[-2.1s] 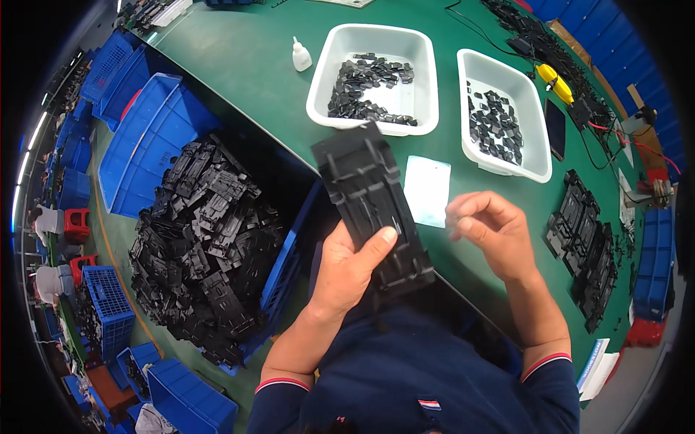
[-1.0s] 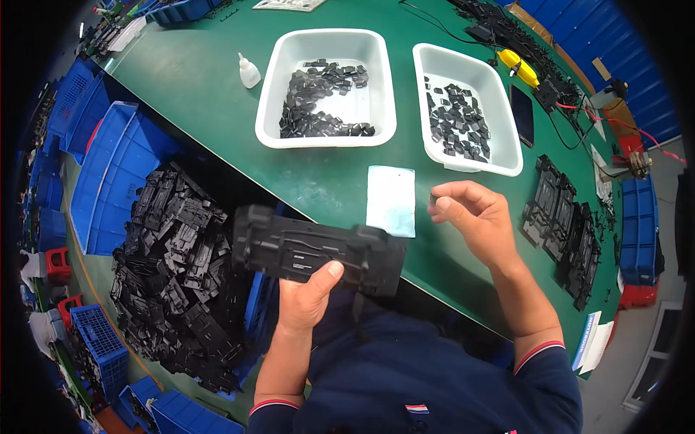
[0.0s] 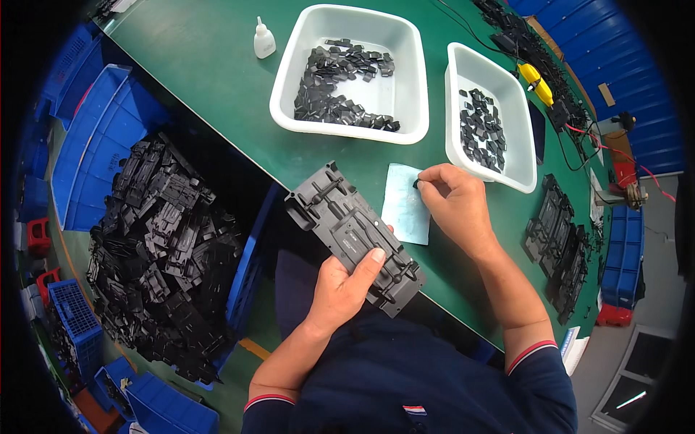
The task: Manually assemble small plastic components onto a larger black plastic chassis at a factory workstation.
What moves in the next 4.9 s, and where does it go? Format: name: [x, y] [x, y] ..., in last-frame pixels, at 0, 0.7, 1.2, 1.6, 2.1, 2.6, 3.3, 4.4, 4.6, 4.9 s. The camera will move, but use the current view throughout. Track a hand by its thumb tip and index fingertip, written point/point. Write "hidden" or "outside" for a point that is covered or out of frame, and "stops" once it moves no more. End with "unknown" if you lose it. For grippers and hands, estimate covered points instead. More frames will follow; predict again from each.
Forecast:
black plastic chassis: [354, 239] [340, 236] [348, 245] [350, 251] [332, 241] [332, 242] [338, 246] [353, 241] stops
small black plastic tab: [416, 183] [441, 271] [438, 284] [434, 286] [416, 284] [406, 280] [412, 284] [420, 276] stops
small black plastic tab: hidden hidden hidden hidden hidden hidden hidden [434, 189] [425, 190] [417, 185]
left hand: [378, 253]/[386, 236] [364, 251]/[377, 227] [387, 274]/[397, 245] [395, 286]/[405, 259] [358, 260]/[372, 244] [354, 258]/[368, 246] [361, 262]/[374, 250] [376, 253]/[386, 247] [377, 252]/[387, 242] [376, 251]/[386, 240]
right hand: [425, 183]/[425, 176] [450, 273]/[449, 276] [447, 287]/[445, 289] [446, 291]/[443, 288] [498, 208]/[499, 193] [469, 143]/[470, 136] [455, 145]/[456, 135] [439, 192]/[437, 187] [430, 191]/[431, 187] [424, 188]/[423, 182]

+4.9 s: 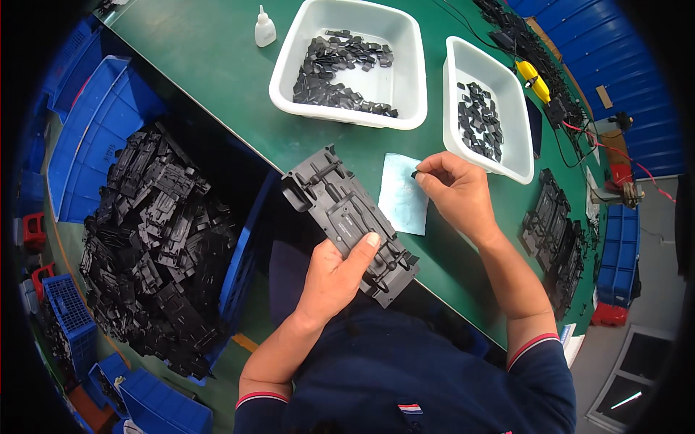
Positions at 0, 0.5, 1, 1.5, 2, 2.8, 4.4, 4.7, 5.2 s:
black plastic chassis: [351, 224] [351, 223] [347, 211] [353, 213] [356, 211] [333, 210] [347, 234] [345, 231] [354, 232]
small black plastic tab: [414, 260] [413, 260] [428, 251] [434, 255] [434, 254] [411, 247] hidden hidden hidden
small black plastic tab: [415, 174] [430, 184] [418, 295] [409, 296] [405, 291] [378, 290] hidden hidden hidden
small black plastic tab: hidden hidden hidden hidden hidden hidden hidden [391, 73] [420, 172]
left hand: [373, 238]/[383, 229] [373, 236]/[383, 227] [378, 225]/[388, 214] [391, 233]/[400, 222] [398, 235]/[405, 238] [365, 225]/[375, 221] [367, 254]/[375, 249] [366, 251]/[374, 244] [373, 245]/[378, 223]
right hand: [422, 177]/[421, 171] [440, 192]/[438, 186] [421, 296]/[423, 305] [416, 294]/[412, 304] [419, 292]/[411, 297] [493, 149]/[495, 139] [363, 97]/[365, 90] [394, 75]/[392, 72] [426, 175]/[422, 168]

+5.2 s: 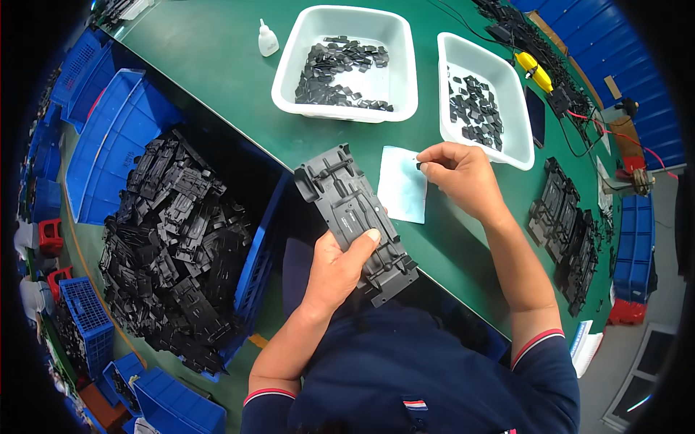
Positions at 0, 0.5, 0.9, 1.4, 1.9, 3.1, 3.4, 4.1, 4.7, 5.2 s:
black plastic chassis: [356, 222] [358, 222] [365, 226] [375, 227] [384, 235] [337, 228] [347, 231] [360, 227] stops
small black plastic tab: [419, 165] [416, 167] [408, 181] [414, 206] [418, 213] [343, 182] [353, 184] [365, 182] stops
small black plastic tab: hidden hidden hidden hidden hidden hidden hidden [430, 154] [415, 171] [420, 173]
left hand: [374, 234]/[380, 214] [374, 234]/[381, 217] [388, 244]/[391, 237] [407, 260]/[402, 262] [407, 268]/[407, 257] [358, 246]/[366, 224] [368, 250]/[375, 228] [380, 243]/[387, 223] stops
right hand: [425, 167]/[422, 161] [422, 167]/[418, 158] [425, 189]/[418, 181] [420, 216]/[423, 206] [429, 227]/[425, 216] [366, 101]/[368, 95] [364, 101]/[365, 97] [439, 161]/[432, 151] [424, 174]/[418, 164] [438, 180]/[429, 170]

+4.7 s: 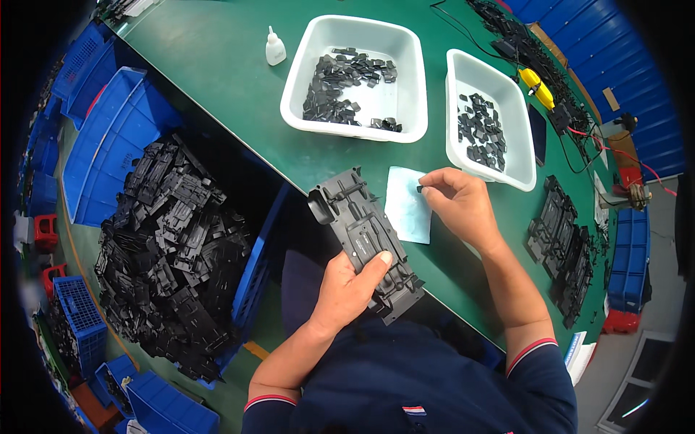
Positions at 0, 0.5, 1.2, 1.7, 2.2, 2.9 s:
black plastic chassis: [367, 242] [368, 243] [392, 241] stops
small black plastic tab: [375, 200] [375, 199] [402, 211] [426, 222] [421, 222] [425, 212]
small black plastic tab: [420, 189] [428, 195] [400, 278] [390, 284] [388, 287] [391, 263]
left hand: [387, 258]/[391, 240] [388, 258]/[393, 242] [411, 294]/[414, 272] [408, 296]/[410, 279] [404, 296]/[407, 275] [419, 280]/[411, 269]
right hand: [428, 193]/[423, 182] [445, 201]/[437, 192] [415, 284]/[407, 286] [404, 287]/[398, 293] [404, 294]/[397, 291] [417, 296]/[456, 226]

